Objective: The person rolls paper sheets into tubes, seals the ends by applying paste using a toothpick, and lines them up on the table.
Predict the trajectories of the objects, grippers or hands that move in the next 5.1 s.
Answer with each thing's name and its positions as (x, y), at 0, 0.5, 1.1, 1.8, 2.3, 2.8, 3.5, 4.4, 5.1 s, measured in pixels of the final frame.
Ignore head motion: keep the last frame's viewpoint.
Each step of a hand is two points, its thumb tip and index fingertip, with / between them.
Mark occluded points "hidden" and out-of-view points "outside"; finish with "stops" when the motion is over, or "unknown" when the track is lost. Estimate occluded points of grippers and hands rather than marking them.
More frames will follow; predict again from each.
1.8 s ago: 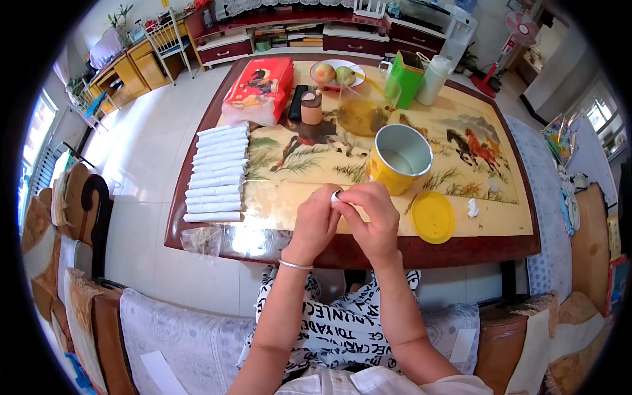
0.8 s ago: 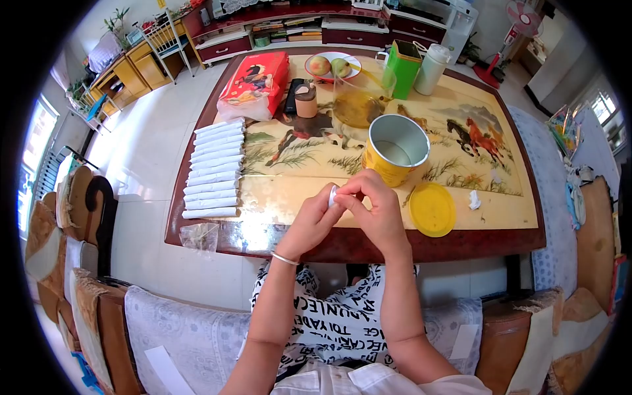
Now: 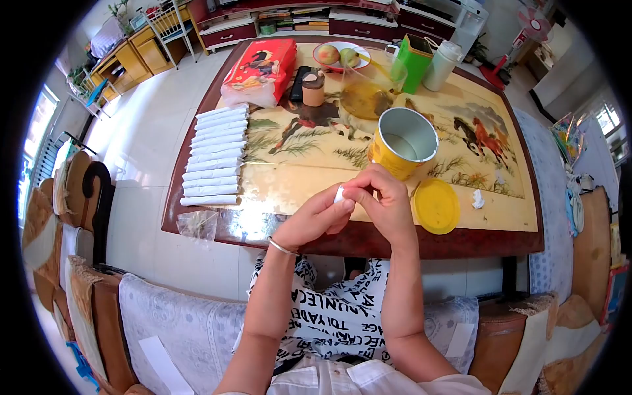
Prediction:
white rolled paper tube: (340, 195) (329, 192) (299, 181) (318, 176) (326, 172) (324, 174) (318, 169) (308, 169) (310, 169)
left hand: (354, 200)/(366, 190) (324, 164)/(340, 169) (294, 160)/(300, 163) (292, 160)/(298, 158) (301, 159)/(298, 157) (305, 163)/(309, 161) (304, 165)/(312, 163) (293, 169)/(303, 165) (291, 164)/(298, 160)
right hand: (347, 188)/(351, 186) (348, 174)/(347, 165) (310, 199)/(304, 189) (335, 179)/(331, 174) (342, 176)/(336, 170) (326, 183)/(334, 166) (329, 181)/(335, 172) (310, 180)/(317, 168) (323, 171)/(331, 161)

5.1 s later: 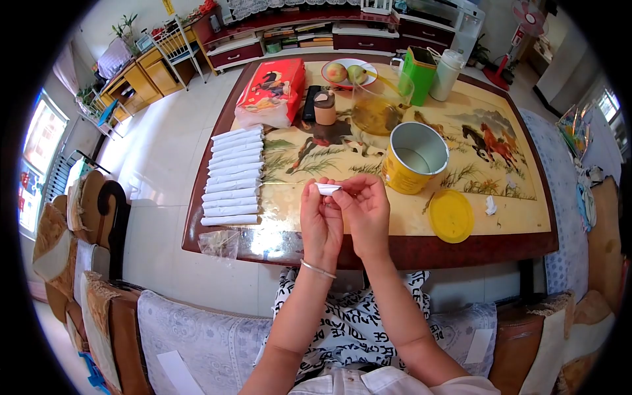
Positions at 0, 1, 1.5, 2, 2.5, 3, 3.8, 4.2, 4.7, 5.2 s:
white rolled paper tube: (328, 189) (329, 192) (328, 193) (324, 193) (331, 190) (315, 188) (220, 297) (227, 277) (221, 270) (221, 271)
wooden toothpick: (278, 184) (278, 184) hidden hidden hidden hidden (242, 226) (245, 222) (243, 230) (242, 235)
left hand: (309, 185)/(316, 180) (308, 186)/(310, 182) (310, 189)/(313, 187) (302, 185)/(306, 183) (315, 181)/(312, 175) (297, 183)/(299, 168) (207, 296)/(204, 287) (215, 274)/(215, 267) (210, 266)/(209, 259) (210, 266)/(210, 259)
right hand: (341, 191)/(348, 181) (340, 196)/(344, 186) (345, 194)/(344, 187) (336, 198)/(334, 189) (344, 198)/(343, 190) (333, 202)/(333, 192) (226, 249)/(226, 245) (227, 242)/(226, 241) (230, 243)/(231, 243) (227, 248)/(229, 244)

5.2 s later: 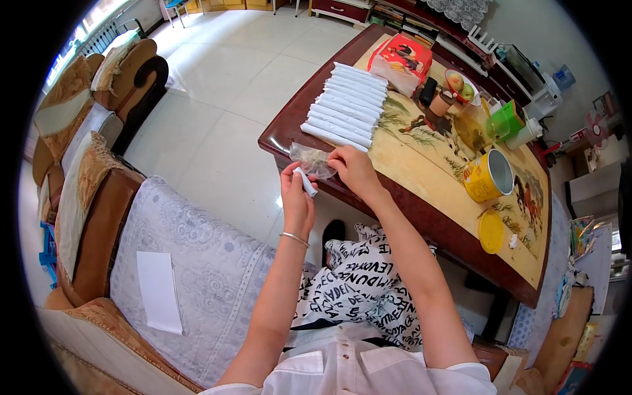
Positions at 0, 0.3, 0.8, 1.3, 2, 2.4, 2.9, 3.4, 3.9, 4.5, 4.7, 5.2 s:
white rolled paper tube: (306, 182) (305, 182) (304, 180) (292, 191) (342, 248) (352, 261) (355, 264) (355, 263) (349, 256) (315, 232) (303, 218) (301, 192)
wooden toothpick: (323, 161) (324, 161) (322, 160) (324, 167) (351, 251) (360, 262) (364, 260) (364, 261) (361, 272) (354, 218) (337, 173) (322, 166)
left hand: (298, 171)/(299, 164) (297, 172)/(298, 165) (294, 169)/(296, 162) (282, 180)/(283, 172) (332, 239)/(334, 222) (344, 254)/(346, 237) (349, 255)/(354, 241) (347, 251)/(352, 237) (338, 243)/(339, 227) (305, 222)/(304, 210) (293, 208)/(292, 198) (293, 181)/(291, 174)
right hand: (332, 162)/(334, 160) (331, 161)/(333, 160) (330, 161)/(332, 161) (334, 173)/(336, 169) (357, 260)/(363, 258) (365, 271)/(370, 271) (373, 271)/(378, 271) (373, 273)/(377, 272) (370, 281)/(374, 278) (365, 222)/(368, 221) (343, 177)/(346, 175) (327, 167)/(330, 166)

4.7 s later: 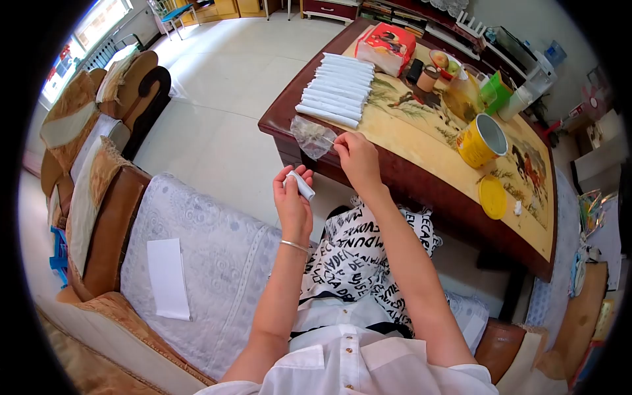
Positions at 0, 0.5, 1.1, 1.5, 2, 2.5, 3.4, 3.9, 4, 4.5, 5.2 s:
white rolled paper tube: (301, 185) (300, 165) (301, 154) (304, 155) (311, 161) (301, 176) (330, 203) (341, 208) (341, 207) (352, 212) (352, 216)
wooden toothpick: (330, 141) (317, 140) (314, 140) (314, 146) (315, 156) (316, 167) (344, 215) (348, 210) (354, 218) (364, 211) (370, 210)
left hand: (291, 174)/(290, 167) (291, 155)/(290, 150) (290, 145)/(289, 140) (297, 144)/(297, 138) (304, 150)/(304, 144) (289, 167)/(290, 158) (315, 189)/(317, 175) (328, 194)/(330, 178) (330, 193)/(331, 178) (345, 198)/(348, 184) (349, 199)/(352, 189)
right hand: (336, 144)/(339, 142) (322, 140)/(325, 140) (322, 140)/(322, 140) (325, 131)/(326, 131) (326, 135)/(329, 133) (326, 177)/(329, 174) (356, 226)/(358, 222) (361, 224)/(364, 221) (371, 233)/(373, 229) (381, 226)/(379, 220) (387, 223)/(386, 216)

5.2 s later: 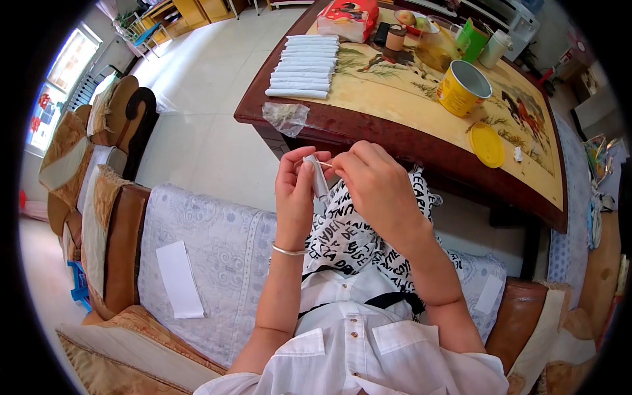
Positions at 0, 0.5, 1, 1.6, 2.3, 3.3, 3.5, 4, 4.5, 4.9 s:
wooden toothpick: (325, 164) (325, 182) (326, 191) (325, 193) (329, 201) (332, 196) (331, 194) (338, 201) (332, 165) (329, 167)
right hand: (347, 175)/(343, 168) (348, 192)/(345, 185) (345, 193)/(346, 189) (346, 194)/(345, 189) (350, 201)/(346, 196) (356, 197)/(351, 194) (353, 195)/(350, 190) (353, 198)/(350, 195) (326, 196)/(334, 186) (323, 192)/(334, 180)

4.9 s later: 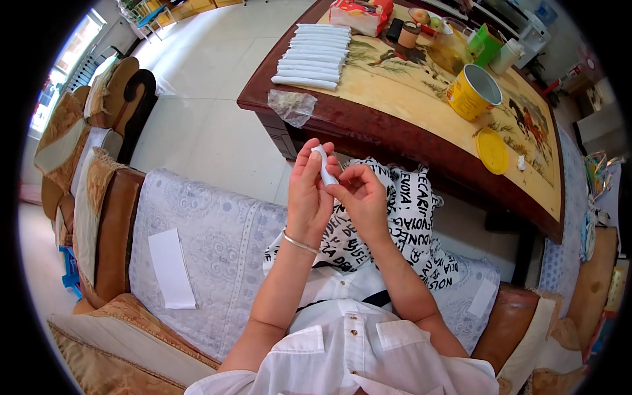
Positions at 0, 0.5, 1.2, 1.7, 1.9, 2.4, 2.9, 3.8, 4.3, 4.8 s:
white rolled paper tube: (325, 167) (302, 172) (287, 137) (290, 131) (288, 136) (306, 156) (324, 163) (328, 167) stops
wooden toothpick: (340, 164) (339, 121) (298, 106) (300, 99) (301, 100) (323, 164) (341, 180) (351, 191) (360, 200) (339, 210)
left hand: (314, 154)/(314, 142) (292, 160)/(292, 150) (282, 124)/(283, 115) (285, 119)/(289, 111) (284, 123)/(287, 115) (296, 142)/(299, 133) (315, 146)/(314, 132) (320, 150)/(320, 136) (316, 149)/(319, 141) (312, 151)/(312, 146)
right hand: (331, 189)/(344, 178) (342, 133)/(344, 125) (306, 105)/(307, 104) (308, 99)/(311, 98) (312, 100)/(314, 98) (338, 165)/(338, 160) (357, 178)/(358, 173) (367, 187)/(368, 182) (371, 193)/(369, 190) (345, 208)/(346, 202)

